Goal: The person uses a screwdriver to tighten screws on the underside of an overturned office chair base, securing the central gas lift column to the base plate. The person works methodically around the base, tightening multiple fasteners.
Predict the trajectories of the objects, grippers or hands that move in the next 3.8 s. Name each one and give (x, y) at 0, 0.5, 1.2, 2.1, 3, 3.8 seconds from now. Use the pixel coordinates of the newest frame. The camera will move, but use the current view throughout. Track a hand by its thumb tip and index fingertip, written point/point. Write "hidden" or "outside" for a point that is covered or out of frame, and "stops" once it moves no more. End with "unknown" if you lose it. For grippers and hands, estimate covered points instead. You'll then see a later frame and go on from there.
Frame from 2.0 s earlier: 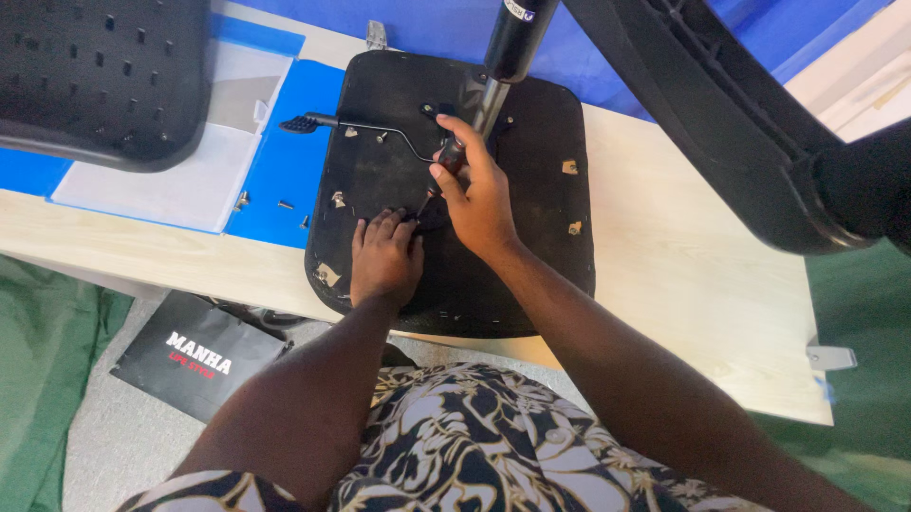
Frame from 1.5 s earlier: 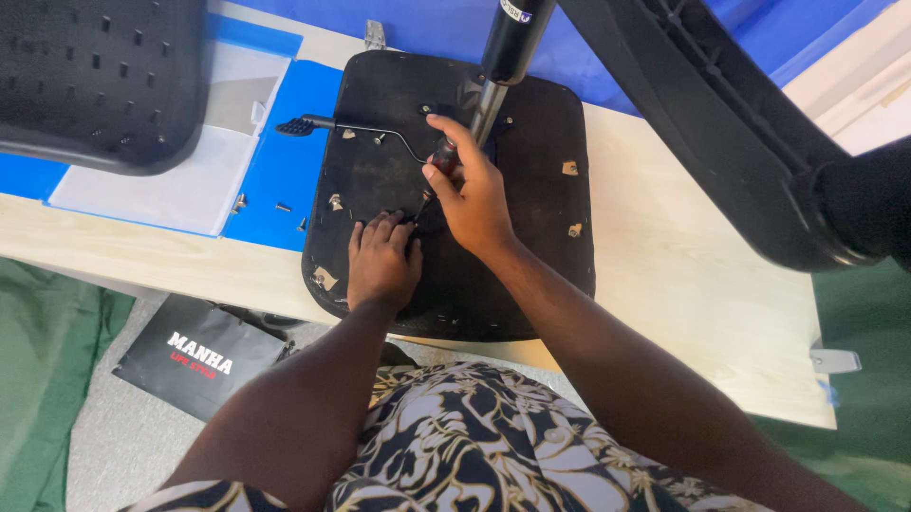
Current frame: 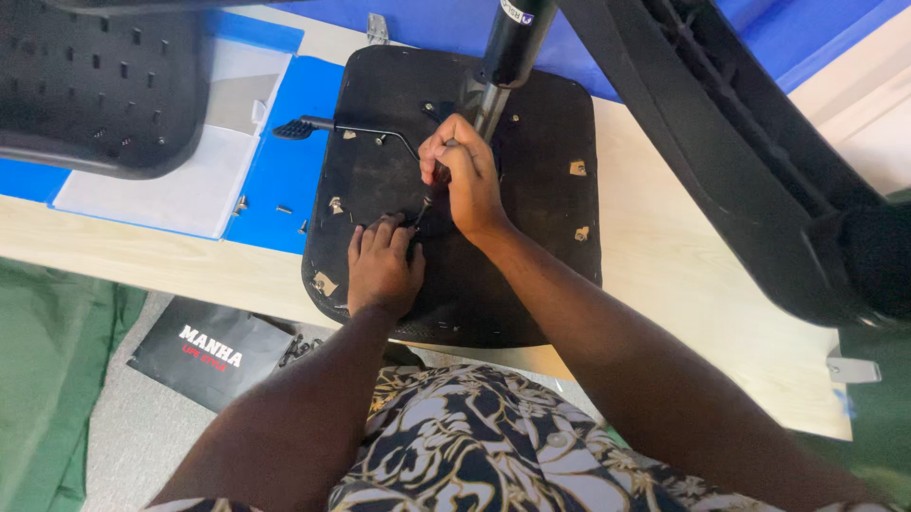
left hand: (417, 248)/(410, 228) (421, 250)/(413, 231) (421, 249)/(393, 210) (420, 248)/(402, 213) (420, 247)/(400, 213) (422, 247)/(403, 225)
right hand: (442, 145)/(438, 157) (414, 144)/(420, 181) (421, 150)/(427, 124) (419, 152)/(418, 121) (437, 156)/(420, 134) (413, 157)/(406, 139)

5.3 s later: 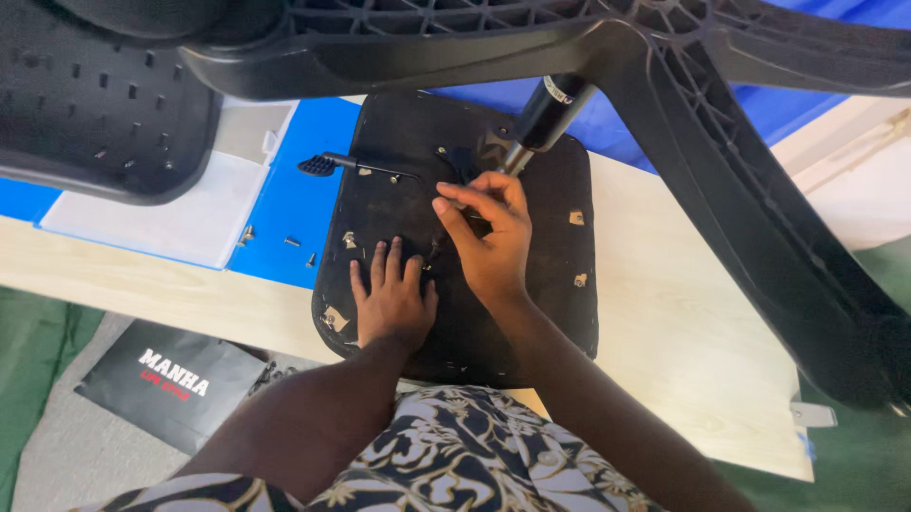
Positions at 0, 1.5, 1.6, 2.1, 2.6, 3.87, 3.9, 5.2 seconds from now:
red and black screwdriver with grey cap: (444, 228) (447, 231) (447, 232) (455, 225) (451, 235) (455, 238) stops
right hand: (440, 206)/(443, 190) (455, 209)/(447, 195) (447, 210)/(446, 196) (469, 196)/(460, 175) (456, 210)/(456, 190) (453, 213)/(454, 194) stops

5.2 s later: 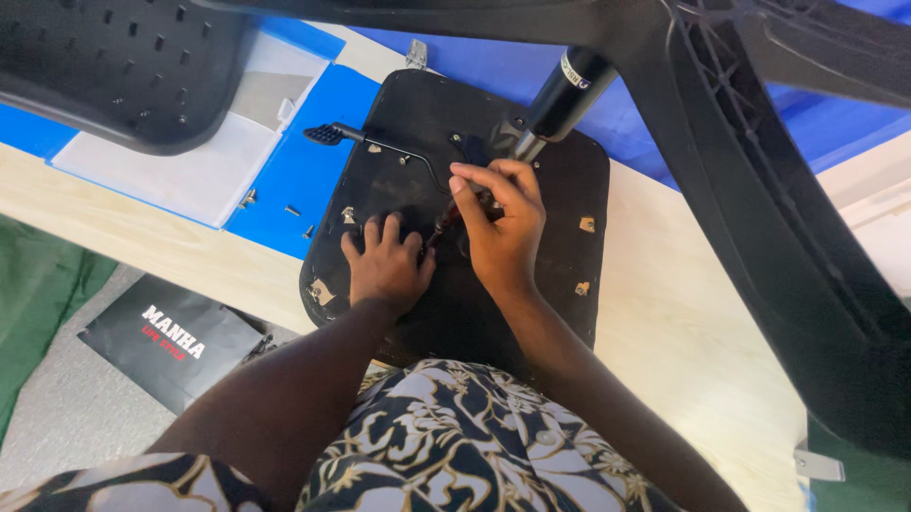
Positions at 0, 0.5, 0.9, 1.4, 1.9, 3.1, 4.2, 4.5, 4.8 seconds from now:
right hand: (455, 185)/(458, 169) (480, 183)/(469, 159) (456, 186)/(461, 159) (452, 185)/(460, 164) (469, 183)/(460, 162) (465, 180)/(460, 158) (464, 183)/(457, 157) (441, 193)/(443, 175) (462, 183)/(456, 157)

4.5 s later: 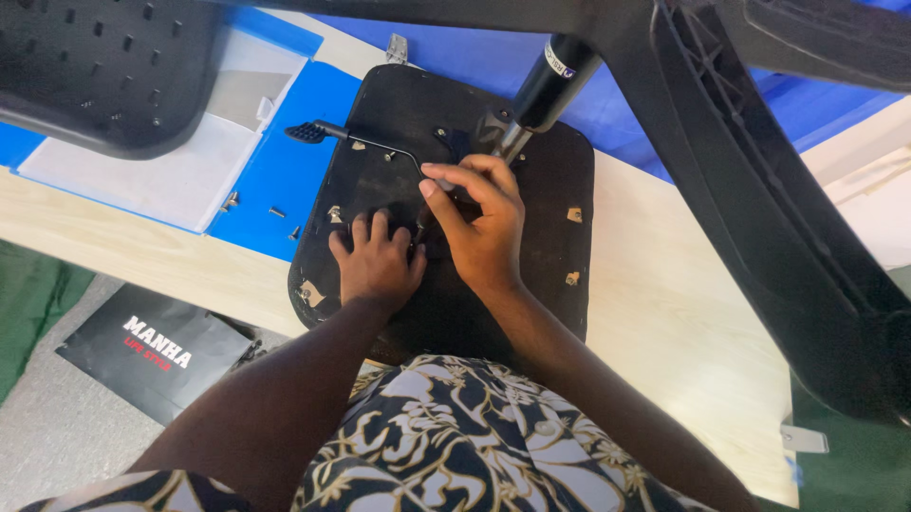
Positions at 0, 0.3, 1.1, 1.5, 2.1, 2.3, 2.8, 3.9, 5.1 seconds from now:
right hand: (428, 189)/(429, 171) (449, 179)/(441, 152) (434, 186)/(438, 161) (449, 178)/(439, 152) (452, 178)/(441, 153) (435, 184)/(437, 162) (443, 179)/(436, 157) stops

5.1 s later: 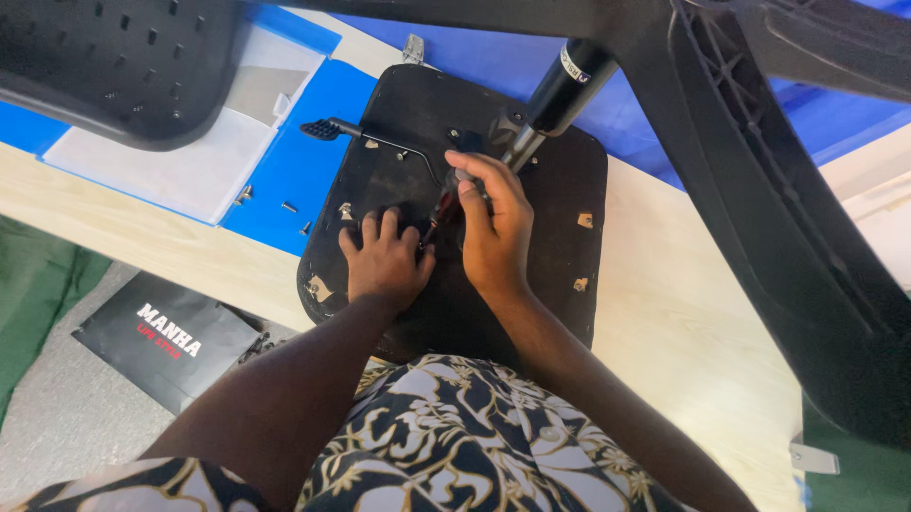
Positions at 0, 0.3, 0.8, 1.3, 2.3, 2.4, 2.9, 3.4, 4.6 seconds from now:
right hand: (461, 181)/(453, 155) (441, 186)/(444, 166) (439, 188)/(445, 165) (447, 186)/(453, 163) (468, 180)/(457, 153) (461, 180)/(454, 157) (461, 179)/(457, 153) (450, 187)/(456, 150) (454, 183)/(461, 153)

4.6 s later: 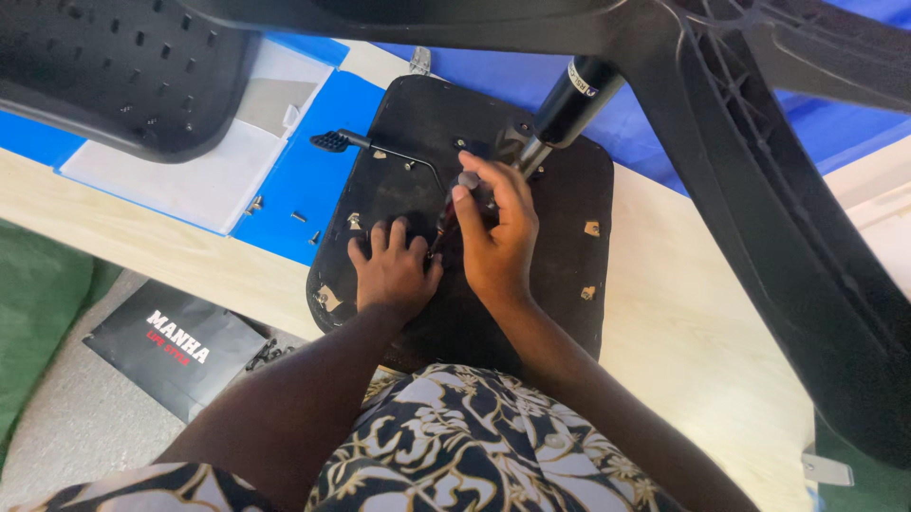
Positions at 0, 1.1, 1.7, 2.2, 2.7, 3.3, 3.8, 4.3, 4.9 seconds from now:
right hand: (458, 191)/(464, 161) (461, 190)/(467, 169) (461, 189)/(461, 170) (463, 185)/(473, 165) (472, 184)/(479, 165) (468, 174)/(476, 158) (461, 176)/(472, 158) stops

